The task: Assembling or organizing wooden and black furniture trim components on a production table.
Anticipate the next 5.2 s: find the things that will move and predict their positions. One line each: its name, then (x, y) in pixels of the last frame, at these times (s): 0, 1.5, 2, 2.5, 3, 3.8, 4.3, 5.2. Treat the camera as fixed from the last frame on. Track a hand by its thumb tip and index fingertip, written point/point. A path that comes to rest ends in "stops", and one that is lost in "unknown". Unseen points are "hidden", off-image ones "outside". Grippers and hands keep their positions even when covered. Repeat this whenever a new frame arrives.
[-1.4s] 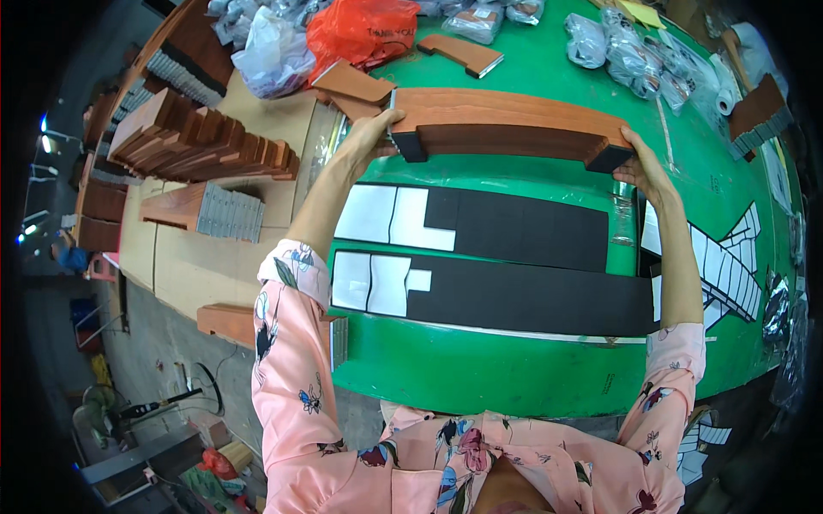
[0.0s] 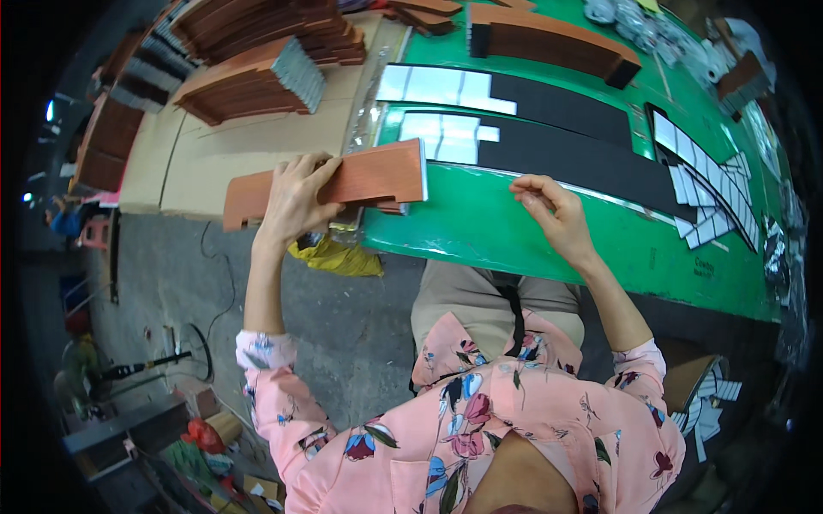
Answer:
curved wooden board: (337, 180) (571, 226) (564, 223) (566, 224) (571, 229) (573, 225) (580, 227) (584, 226)
small black foam pad: hidden (484, 154) (486, 154) (483, 152) (530, 194) (511, 253) (509, 229) (498, 227)
left hand: (334, 208)/(339, 161) (488, 228)/(485, 204) (492, 216)/(486, 175) (494, 209)/(492, 180) (487, 238)/(481, 207) (494, 261)/(488, 254) (486, 242)/(479, 218) unknown
right hand: (519, 206)/(511, 185) (515, 174)/(509, 149) (491, 171)/(491, 144) (487, 166)/(492, 148) (539, 195)/(533, 189) (521, 266)/(520, 244) (518, 241)/(517, 222) (509, 239)/(508, 222)

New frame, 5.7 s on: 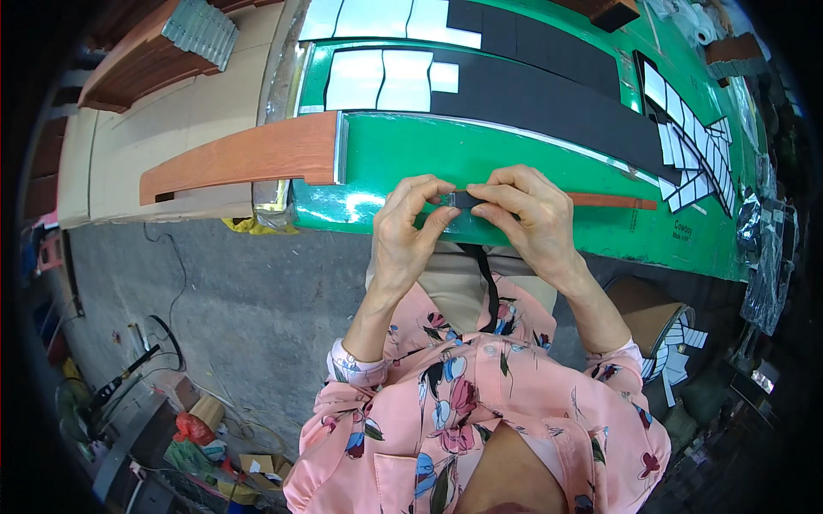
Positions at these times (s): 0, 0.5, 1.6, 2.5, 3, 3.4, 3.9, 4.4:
curved wooden board: (576, 199) (572, 197) (556, 195) (547, 198) (551, 199) stops
small black foam pad: (465, 199) (470, 196) (471, 207) (440, 171) (465, 174) (471, 173) stops
small black foam pad: hidden hidden (457, 14) (646, 218) (628, 221) stops
left hand: (456, 210)/(446, 188) (449, 208)/(456, 190) (447, 222)/(463, 205) (598, 230)/(616, 209) (613, 225)/(617, 213) stops
right hand: (479, 211)/(477, 190) (492, 213)/(485, 192) (471, 30)/(469, 26) (649, 221)/(647, 207) (631, 231)/(639, 218) stops

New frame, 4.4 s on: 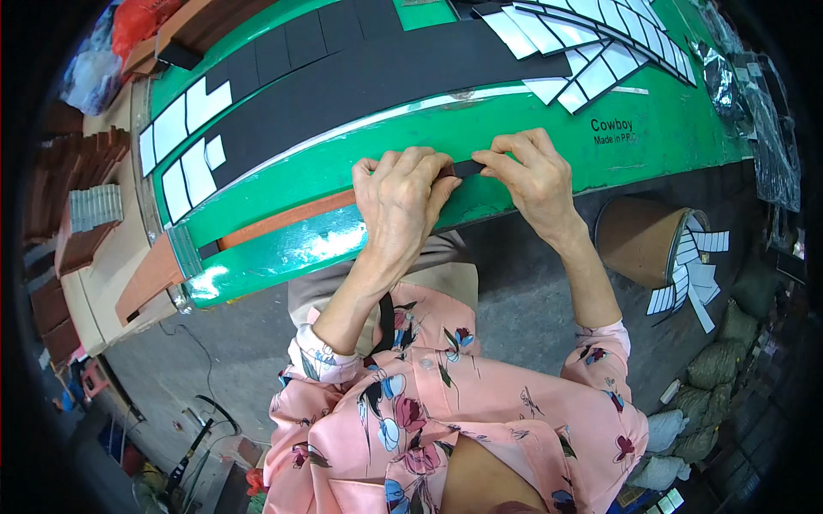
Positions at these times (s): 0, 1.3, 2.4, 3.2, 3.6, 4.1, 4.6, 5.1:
curved wooden board: (338, 200) (334, 201) (338, 202) (327, 206) (335, 202) (319, 166) (342, 143) (250, 183)
curved wooden board: (150, 276) (150, 276) (150, 276) (150, 276) (150, 276) (150, 276) (150, 276) (133, 285)
small black foam pad: (210, 249) (208, 247) (208, 249) (210, 251) (238, 235) (246, 177) hidden hidden
small black foam pad: (467, 168) (469, 170) (468, 170) (464, 172) (486, 166) (468, 104) hidden hidden
left hand: (454, 181)/(444, 165) (452, 182)/(446, 167) (455, 183)/(453, 164) (451, 189)/(469, 172) (282, 261)/(265, 248) (237, 204)/(223, 193) (187, 284)/(163, 266) (139, 300)/(114, 270)
right hand: (489, 171)/(483, 156) (490, 179)/(484, 159) (487, 179)/(483, 160) (484, 166)/(477, 152) (504, 157)/(494, 136) (511, 108)/(506, 100) (514, 100)/(519, 73) (411, 111)/(395, 96)

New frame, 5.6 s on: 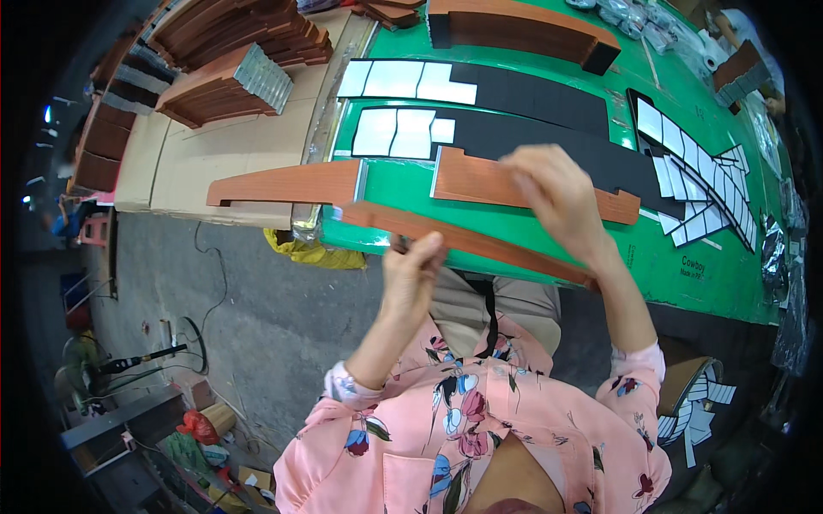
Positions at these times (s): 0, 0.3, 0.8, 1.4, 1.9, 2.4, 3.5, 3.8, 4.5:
curved wooden board: (473, 242) (500, 236) (486, 227) (484, 227) (524, 237) (557, 239) (564, 239) (567, 238) (544, 240)
small black foam pad: hidden hidden hidden (481, 95) (482, 216) (478, 238) (479, 235) (478, 232) (482, 242)
left hand: (432, 236)/(413, 218) (473, 230)/(450, 215) (470, 226)/(436, 227) (406, 226)/(373, 198) (452, 238)/(443, 214) (470, 244)/(468, 222) (472, 244)/(467, 221) (465, 238)/(466, 219) (464, 252)/(477, 236)
right hand: (512, 185)/(509, 167) (470, 126)/(468, 121) (460, 124)/(457, 120) (484, 88)/(475, 96) (489, 219)/(480, 206) (482, 250)/(479, 226) (490, 242)/(489, 217) (500, 243)/(491, 228) (495, 127)/(486, 119)

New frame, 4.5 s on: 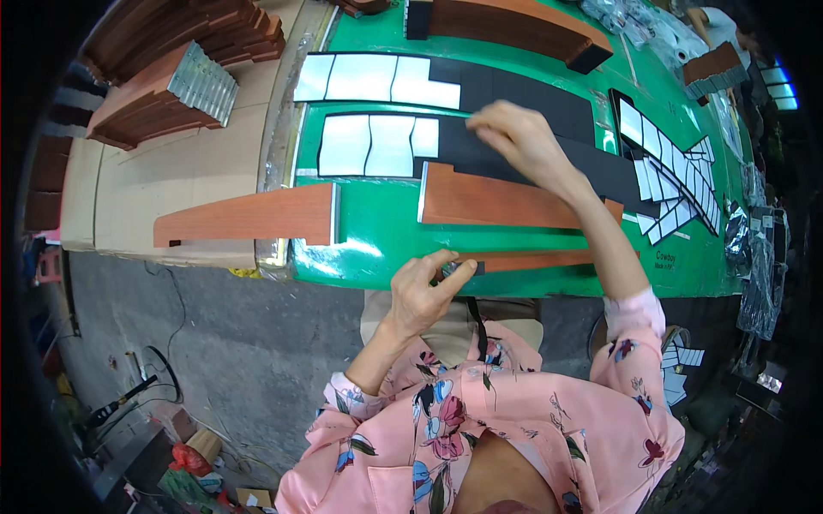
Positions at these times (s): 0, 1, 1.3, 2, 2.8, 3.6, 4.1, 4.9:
curved wooden board: (538, 260) (536, 259) (498, 245) (517, 249) (514, 250) (521, 251) (508, 251) (529, 230)
small black foam pad: (475, 267) (463, 264) (384, 233) (417, 242) (416, 242) (427, 243) (401, 244) (410, 186)
small black foam pad: hidden (480, 77) (576, 157) (600, 262) (590, 259) (597, 260) (592, 261) (630, 229)
left hand: (454, 277)/(471, 264) (438, 271)/(445, 250) (372, 242)/(368, 217) (578, 265)/(584, 250) (580, 265)/(582, 252) (577, 267)/(594, 256) (573, 270)/(594, 258) (394, 225)/(386, 212)
right hand: (484, 139)/(475, 129) (482, 67)/(474, 71) (584, 161)/(567, 150) (604, 270)/(609, 256) (596, 267)/(602, 255) (602, 275)/(606, 260) (601, 279)/(605, 258) (622, 233)/(627, 219)

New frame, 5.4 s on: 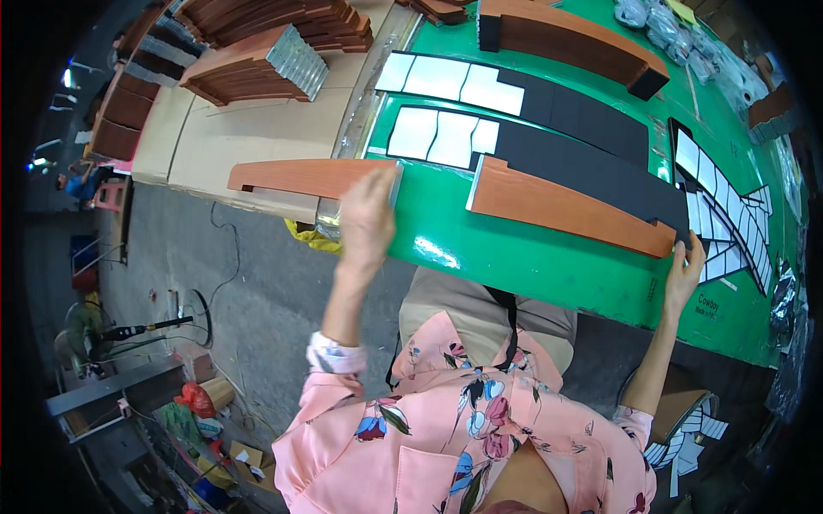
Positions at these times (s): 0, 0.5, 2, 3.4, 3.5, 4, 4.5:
curved wooden board: (312, 177) (320, 179) (571, 253) (554, 246) (557, 250) (548, 251) (536, 240)
small black foam pad: hidden hidden hidden (534, 224) (512, 241) (548, 230) (642, 266)
left hand: (384, 200)/(396, 167) (326, 200)/(343, 145) (487, 239)/(481, 212) (489, 241)/(482, 216) (488, 248)/(482, 223) (471, 248)/(470, 227) (560, 269)/(574, 247)
right hand: (679, 243)/(688, 230) (655, 243)/(659, 226) (544, 127)/(537, 116) (545, 214)/(530, 208) (520, 247)/(518, 232) (553, 244)/(560, 227) (645, 274)/(649, 263)

